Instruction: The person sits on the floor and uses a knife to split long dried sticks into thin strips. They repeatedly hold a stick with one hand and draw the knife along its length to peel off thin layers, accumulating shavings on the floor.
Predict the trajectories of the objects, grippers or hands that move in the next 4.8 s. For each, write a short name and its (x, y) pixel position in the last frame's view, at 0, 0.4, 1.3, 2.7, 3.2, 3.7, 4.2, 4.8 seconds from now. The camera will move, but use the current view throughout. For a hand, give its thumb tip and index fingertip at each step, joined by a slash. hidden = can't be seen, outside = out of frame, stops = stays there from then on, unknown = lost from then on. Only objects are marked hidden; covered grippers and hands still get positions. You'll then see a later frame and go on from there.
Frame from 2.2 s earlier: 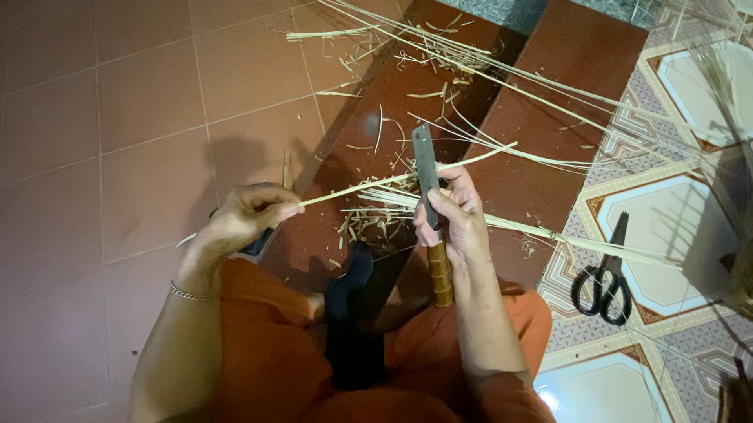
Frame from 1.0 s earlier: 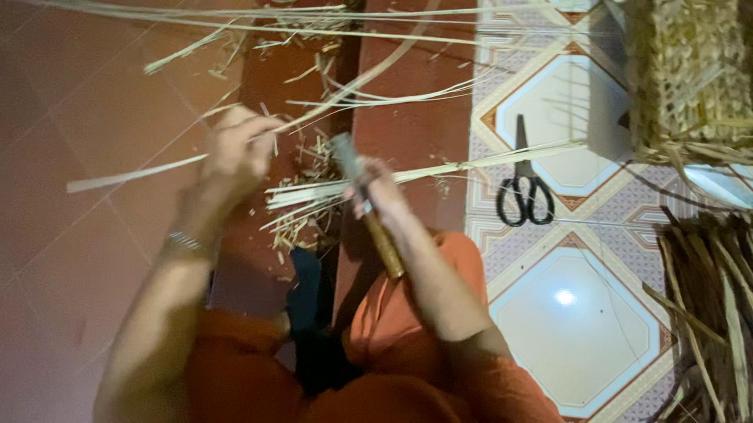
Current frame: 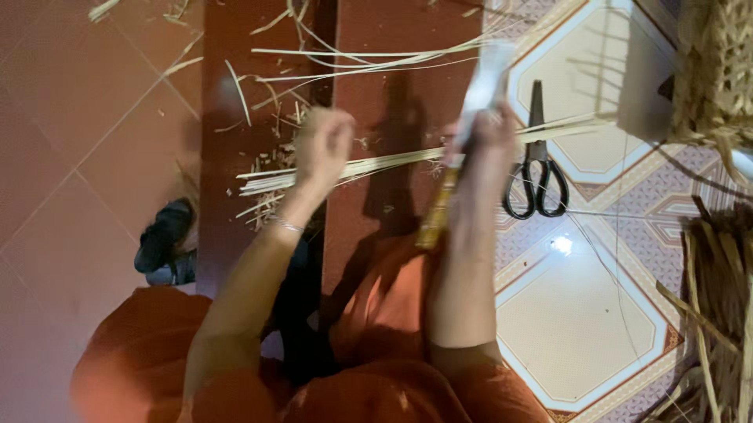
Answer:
knife with wooden handle: (459, 150) (484, 154) (313, 224) (330, 201) (292, 228) (371, 188) (382, 175) (247, 267)
thin pale bamboo strip: hidden (403, 159) (245, 192) (233, 175) (226, 184) (178, 178) outside (148, 189)
left hand: (354, 126)/(355, 122) (401, 159)/(405, 153) (242, 190)/(246, 185) (170, 209)/(179, 212) (195, 203)/(206, 197) (141, 203)/(152, 196) outside (149, 184)/(164, 178)
right hand: (480, 115)/(484, 93) (519, 124)/(519, 103) (293, 192)/(277, 128) (319, 162)/(319, 142) (275, 190)/(268, 169) (376, 148)/(370, 131) (392, 136)/(387, 115) (213, 246)/(204, 173)

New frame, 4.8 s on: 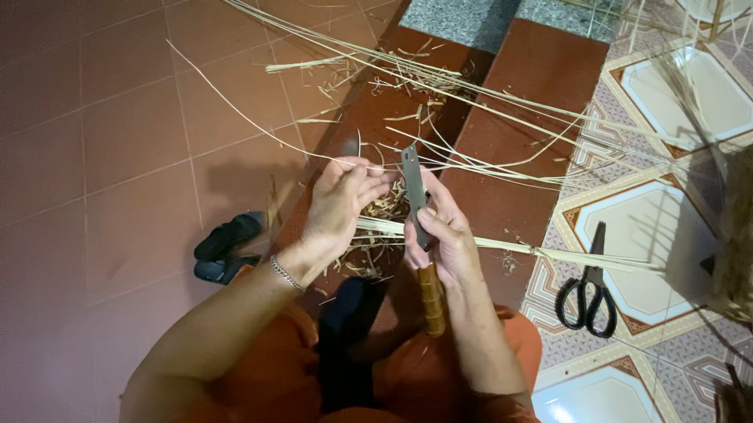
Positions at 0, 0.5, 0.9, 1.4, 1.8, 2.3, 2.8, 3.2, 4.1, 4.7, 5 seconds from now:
knife with wooden handle: (422, 240) (431, 235) (415, 244) (450, 236) (477, 229) (496, 233) (555, 252) (517, 234) (567, 231) (553, 215) (555, 218)
thin pale bamboo strip: (371, 166) (376, 165) (356, 188) (353, 194) (336, 186) (289, 178) (294, 160) (372, 182) (477, 154) hidden hidden
left hand: (361, 165)/(368, 165) (389, 187)/(387, 182) (377, 189)/(377, 189) (364, 193)/(367, 191) (350, 190)/(352, 183) (323, 184)/(328, 179) (295, 170)/(301, 159) (416, 191)/(420, 191) (491, 165)/(501, 167) (499, 236)/(499, 229) (502, 231)/(506, 225)
right hand: (421, 211)/(416, 167) (430, 204)/(424, 167) (411, 214)/(403, 180) (450, 204)/(444, 172) (487, 201)/(486, 169) (507, 195)/(505, 173) (584, 221)/(597, 201) (547, 205)/(565, 189) (601, 208)/(614, 196) (576, 188)/(592, 177) (578, 190)/(588, 179)

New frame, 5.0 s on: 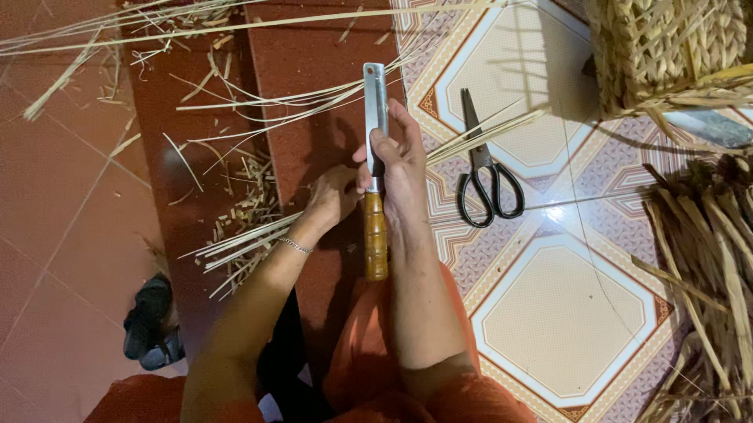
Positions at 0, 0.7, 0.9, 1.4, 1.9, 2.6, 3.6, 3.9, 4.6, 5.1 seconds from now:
knife with wooden handle: (375, 174) (386, 174) (382, 173) (391, 171) (372, 191) (246, 294) (271, 271) (228, 324) (232, 340) (229, 343)
long straight bamboo stick: hidden (363, 174) (342, 183) (231, 221) (128, 262) (60, 360) (34, 329) (20, 338) outside (5, 361)
left hand: (360, 189)/(359, 182) (371, 167)/(370, 173) (341, 188)/(346, 181) (222, 228)/(228, 219) (117, 269)/(115, 263) (174, 260)/(186, 255) (143, 278)/(150, 267) (155, 284)/(160, 276) (148, 304)/(151, 293) (153, 307)/(155, 296)
right hand: (375, 132)/(388, 102) (388, 132)/(393, 107) (384, 132)/(388, 107) (400, 129)/(404, 110) (365, 156)/(364, 121) (212, 274)/(198, 216) (237, 221)/(230, 233) (215, 287)/(179, 269) (219, 304)/(185, 295) (226, 312)/(187, 302)

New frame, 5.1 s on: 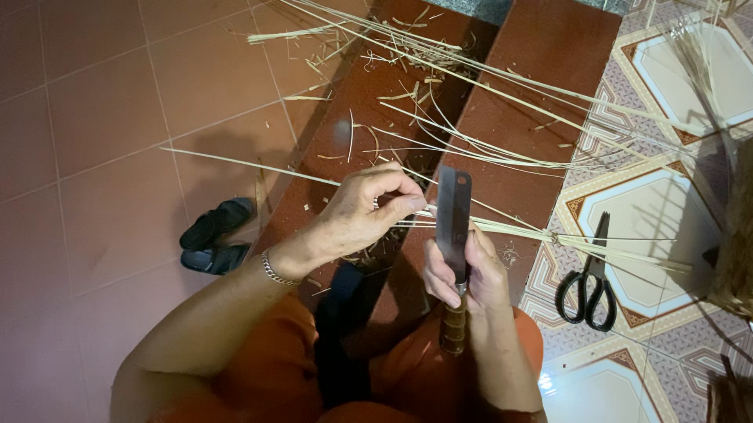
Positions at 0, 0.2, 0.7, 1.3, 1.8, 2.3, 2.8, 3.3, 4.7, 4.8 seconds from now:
long straight bamboo stick: (304, 176) (308, 177) (308, 175) (303, 174) (307, 178) (304, 178) (287, 182) (299, 198) stops
left hand: (420, 204)/(419, 199) (422, 206)/(420, 200) (422, 207)/(418, 200) (423, 207)/(420, 205) (425, 209)/(423, 207) (414, 199)/(409, 203) (422, 204)/(418, 204) (417, 201)/(413, 201) (412, 201)/(405, 209) (410, 201)/(403, 209)
right hand: (479, 237)/(436, 216) (479, 238)/(435, 212) (479, 237)/(434, 211) (478, 239)/(435, 211) (473, 231)/(440, 209) (475, 223)/(428, 206) (471, 214)/(427, 208) (472, 214)/(430, 205) (468, 216)/(426, 206) (465, 213)/(426, 207)

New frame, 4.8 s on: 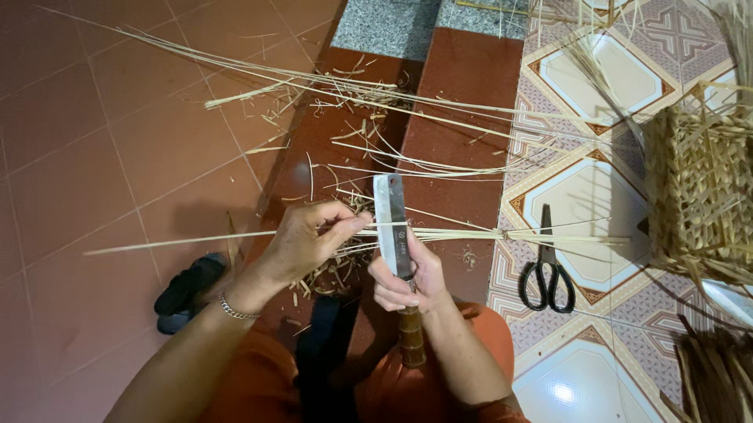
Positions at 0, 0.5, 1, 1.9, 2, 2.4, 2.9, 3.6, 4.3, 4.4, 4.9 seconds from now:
knife with wooden handle: (400, 268) (392, 259) (386, 253) (427, 230) (426, 227) (418, 235) (451, 219) (456, 225) (406, 239) (411, 240) (397, 245)
long straight bamboo stick: (254, 235) (242, 233) (234, 234) (60, 184) (30, 175) (236, 164) (253, 186) (176, 149) (167, 159) (180, 162) (261, 192)
left hand: (361, 223)/(357, 231) (357, 225)/(353, 231) (363, 221)/(359, 215) unknown
right hand: (414, 226)/(376, 226) (399, 231)/(365, 217) (388, 222)/(366, 217) (429, 192)/(412, 201) (426, 190)/(410, 196) (427, 205)/(396, 201) (467, 189)/(441, 178) (473, 190)/(443, 179) (420, 206)/(394, 211) (425, 202)/(402, 222) (403, 211)/(395, 245)

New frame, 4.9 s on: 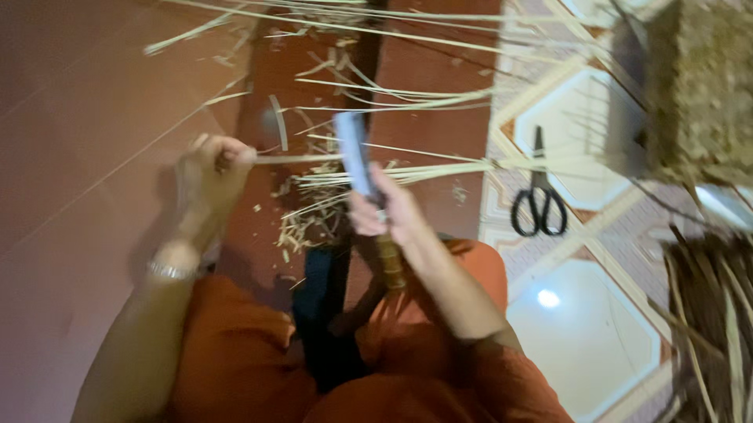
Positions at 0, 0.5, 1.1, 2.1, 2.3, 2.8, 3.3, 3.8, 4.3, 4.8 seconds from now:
knife with wooden handle: (373, 202) (360, 208) (408, 186) (393, 221) (390, 222) (390, 223) (385, 225) (383, 225) (380, 227) (375, 229)
long straight bamboo stick: (206, 162) (224, 204) (186, 202) (205, 183) (201, 180) (202, 181) (213, 189) (228, 203) (215, 201) (186, 197)
left hand: (249, 154)/(242, 154) (316, 172)/(311, 168) (327, 172)/(327, 168) (349, 181)/(345, 175) (349, 183)/(343, 177) (348, 184)/(342, 181) (350, 187)/(339, 186) (349, 188)/(343, 188) (347, 191)/(343, 190) (347, 195)/(339, 193)
right hand: (375, 163)/(371, 203) (357, 184)/(335, 161) (422, 143)/(383, 130) (410, 189)/(358, 174) (408, 192)/(358, 176) (410, 195)/(362, 181) (406, 196)/(357, 181) (402, 196)/(355, 181) (398, 193)/(356, 188) (392, 191)/(354, 186)

